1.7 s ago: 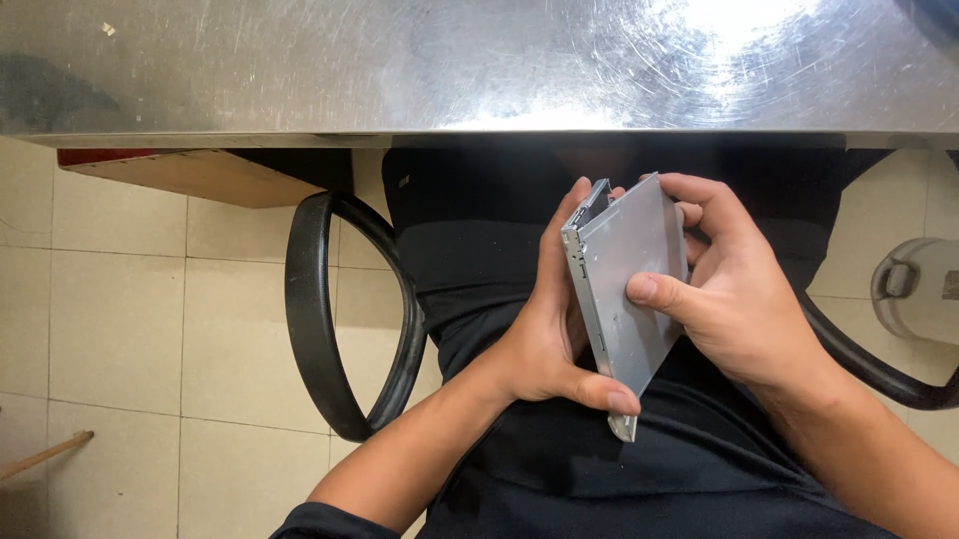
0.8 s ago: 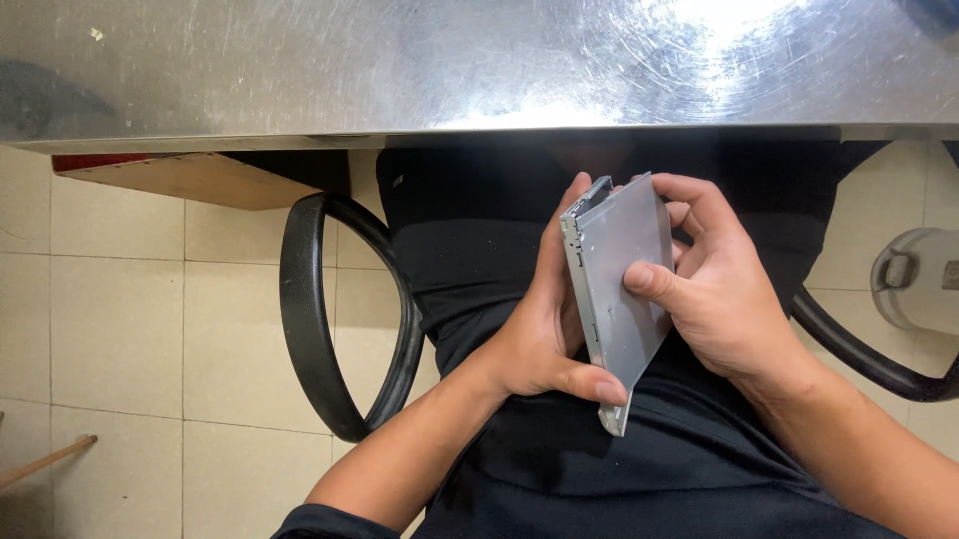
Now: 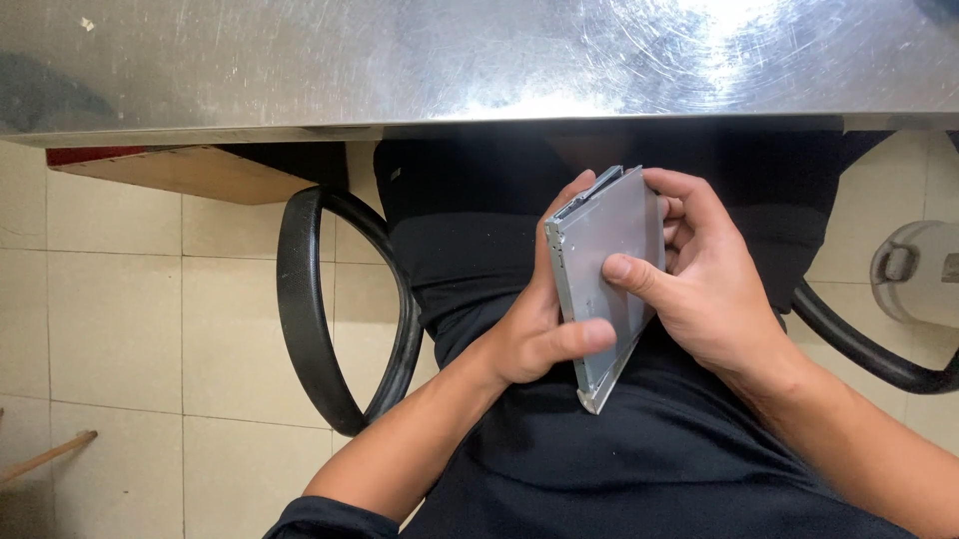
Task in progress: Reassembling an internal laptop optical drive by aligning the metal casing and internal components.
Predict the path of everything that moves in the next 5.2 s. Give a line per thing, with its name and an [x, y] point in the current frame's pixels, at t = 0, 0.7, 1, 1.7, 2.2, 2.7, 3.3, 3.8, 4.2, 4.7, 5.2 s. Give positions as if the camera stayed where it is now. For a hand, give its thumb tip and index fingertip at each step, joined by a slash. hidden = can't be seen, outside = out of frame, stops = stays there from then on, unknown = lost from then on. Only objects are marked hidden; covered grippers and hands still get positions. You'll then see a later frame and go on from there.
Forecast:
slim laptop optical drive: [592, 284] [611, 264] [611, 262] [611, 262] [613, 264] [623, 281] [632, 325] [672, 346] [687, 362] [651, 351] [648, 337]
grey metal drive cover: [608, 277] [618, 261] [616, 259] [616, 259] [616, 259] [627, 278] [652, 345] [679, 357] [699, 368] hidden hidden
left hand: [600, 327]/[581, 181] [535, 228]/[594, 175] [533, 232]/[591, 176] [503, 234]/[589, 172] [583, 272]/[585, 177] [565, 268]/[571, 185] [594, 365]/[598, 292] [644, 365]/[683, 306] [653, 407]/[678, 330] [638, 383]/[627, 311] [640, 359]/[627, 317]
right hand: [608, 264]/[637, 179] [596, 250]/[663, 170] [593, 254]/[666, 169] [593, 250]/[666, 151] [601, 251]/[669, 167] [718, 233]/[729, 265] [759, 310]/[735, 281] [774, 366]/[753, 256] [732, 364]/[726, 315] [688, 339]/[716, 339] [683, 333]/[686, 315]

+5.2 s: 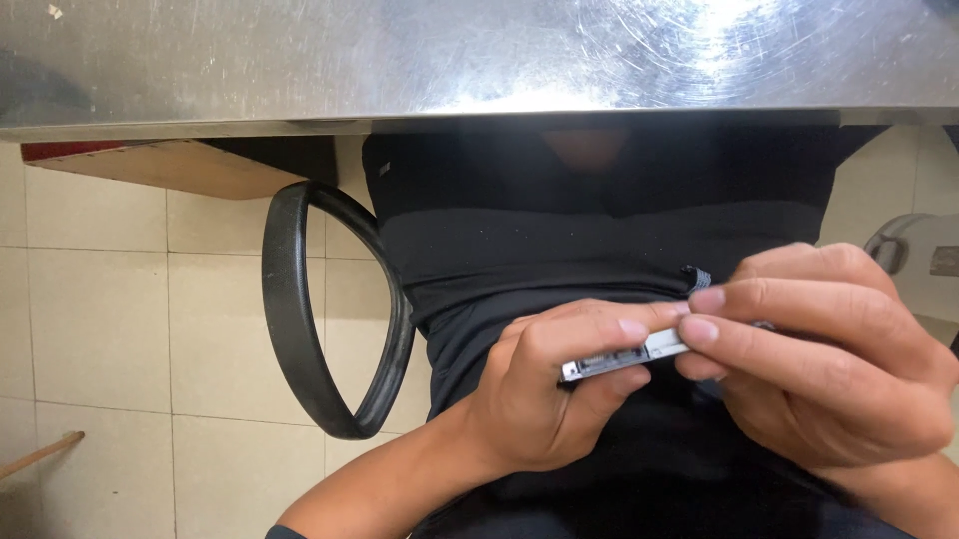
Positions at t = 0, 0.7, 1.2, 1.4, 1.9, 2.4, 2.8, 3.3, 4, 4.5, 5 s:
slim laptop optical drive: [652, 349] [644, 271] [629, 321] [631, 327] [632, 321] [629, 316] [631, 309] [636, 299] [694, 397] [688, 413] [680, 407]
grey metal drive cover: hidden [647, 271] [651, 313] [653, 317] [654, 316] [648, 313] [644, 309] [642, 299] hidden hidden hidden
left hand: [644, 372]/[631, 329] [569, 268]/[656, 295] [619, 314]/[642, 181] [611, 319]/[653, 179] [618, 292]/[653, 186] [584, 286]/[660, 197] [585, 275]/[650, 196] [592, 275]/[669, 236] [613, 487]/[705, 355] [619, 494]/[704, 373] [617, 507]/[705, 374]
right hand: [687, 344]/[690, 326] [602, 368]/[656, 168] [603, 459]/[646, 178] [611, 463]/[658, 185] [593, 442]/[662, 186] [587, 440]/[647, 194] [605, 452]/[632, 194] [600, 423]/[616, 209] [748, 407]/[728, 331] [738, 401]/[730, 348] [722, 417]/[755, 388]

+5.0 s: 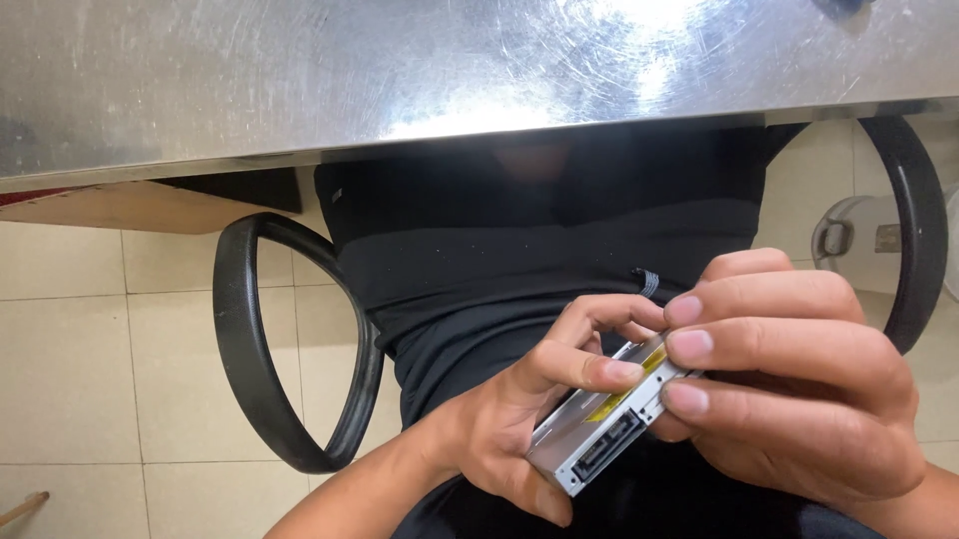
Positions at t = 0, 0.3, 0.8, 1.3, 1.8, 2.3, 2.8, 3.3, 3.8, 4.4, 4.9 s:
slim laptop optical drive: [611, 412] [612, 417] [611, 423] [605, 418] [586, 400] [634, 436] [683, 388] [685, 301] [678, 308] [683, 324] [591, 389]
left hand: [557, 517]/[627, 377] [562, 533]/[627, 388] [568, 535]/[634, 389] [565, 529]/[627, 393] [519, 498]/[599, 370] [599, 537]/[598, 503] [576, 507]/[628, 433] [607, 341]/[628, 315] [613, 355]/[638, 319] [625, 425]/[622, 337] [618, 411]/[566, 380]
right hand: [654, 416]/[680, 385] [657, 423]/[685, 391] [663, 427]/[688, 394] [641, 411]/[682, 392] [631, 369]/[656, 361] [731, 423]/[720, 345] [797, 385]/[743, 319] [704, 357]/[738, 308] [712, 379]/[747, 333] [716, 379]/[730, 348] [611, 390]/[611, 348]

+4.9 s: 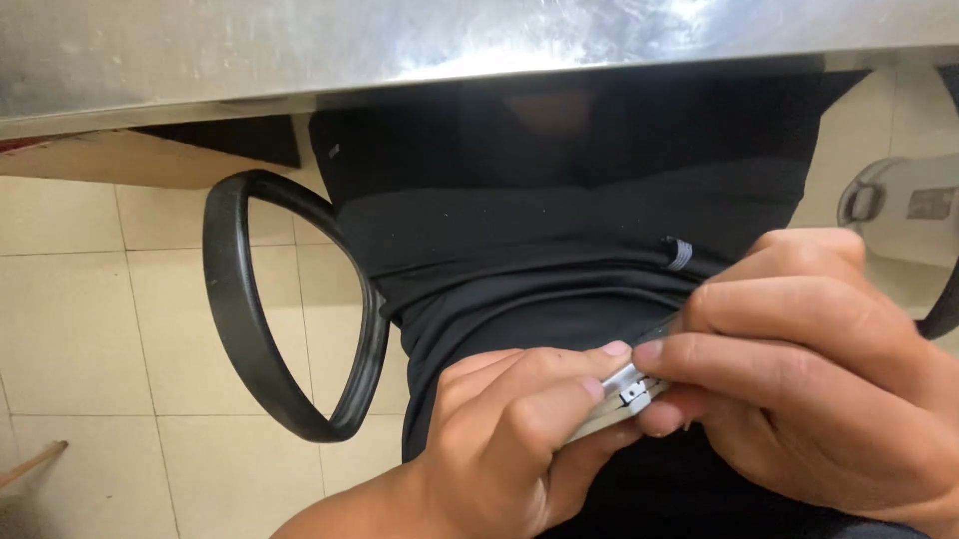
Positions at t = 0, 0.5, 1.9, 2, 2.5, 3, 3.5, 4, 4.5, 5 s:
slim laptop optical drive: [626, 392] [641, 388] [640, 370] [631, 383] [648, 396] [618, 331] [613, 303] [552, 276] [521, 255] [520, 251]
left hand: [656, 416]/[599, 383] [673, 411]/[631, 359] [649, 392]/[621, 355] [657, 392]/[625, 358] [666, 405]/[639, 379] [617, 380]/[629, 346] [582, 330]/[608, 326] [542, 312]/[539, 269] [519, 281]/[499, 256] [489, 273]/[518, 230]
right hand: [651, 396]/[650, 344] [681, 376]/[709, 340] [691, 361]/[698, 322] [665, 391]/[650, 330] [701, 401]/[658, 356] [647, 350]/[633, 331] [648, 348]/[636, 328] [591, 302]/[574, 305] [558, 283]/[538, 272] [538, 247]/[542, 240]

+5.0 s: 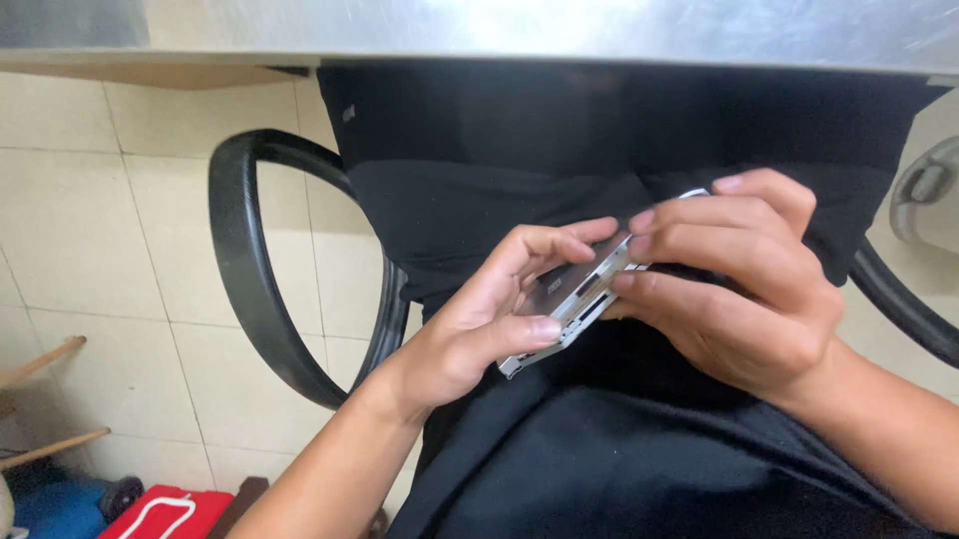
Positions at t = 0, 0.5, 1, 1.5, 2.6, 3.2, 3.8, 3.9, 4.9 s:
slim laptop optical drive: [587, 292] [687, 399] outside hidden hidden outside outside outside outside
grey metal drive cover: hidden [738, 403] outside hidden hidden hidden hidden hidden outside
left hand: [554, 326]/[585, 260] outside/[650, 107] outside unknown
right hand: [610, 291]/[614, 279] outside/[820, 503] unknown

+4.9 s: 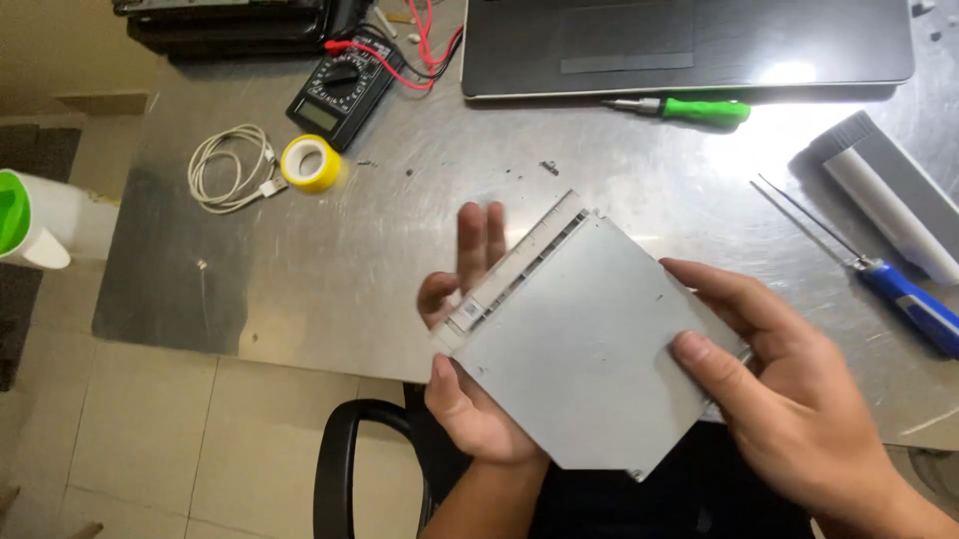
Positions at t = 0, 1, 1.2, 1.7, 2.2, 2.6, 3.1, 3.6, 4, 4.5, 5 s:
slim laptop optical drive: [577, 337] [662, 347] [703, 327] [745, 294] [740, 299] [750, 289] [802, 276] [815, 274] [777, 262] [780, 281] [752, 332]
grey metal drive cover: [592, 347] [669, 360] [709, 342] [754, 310] [748, 318] [760, 307] hidden hidden hidden hidden [770, 325]
left hand: [448, 355]/[453, 294] [527, 384]/[535, 330] [521, 350]/[536, 296] [676, 308]/[663, 294] [686, 316]/[664, 298] [697, 315]/[674, 295] [779, 336]/[722, 312] [782, 326]/[747, 302] [762, 309]/[715, 289] [765, 343]/[712, 326] [798, 404]/[748, 242]
right hand: [682, 339]/[669, 272] [744, 372]/[817, 310] [811, 351]/[887, 313] [815, 304]/[882, 277] [827, 299]/[906, 298] [873, 289]/[896, 284] [842, 312]/outside [874, 302]/outside [849, 288]/[826, 197] [823, 281]/[842, 191] [764, 338]/[751, 196]

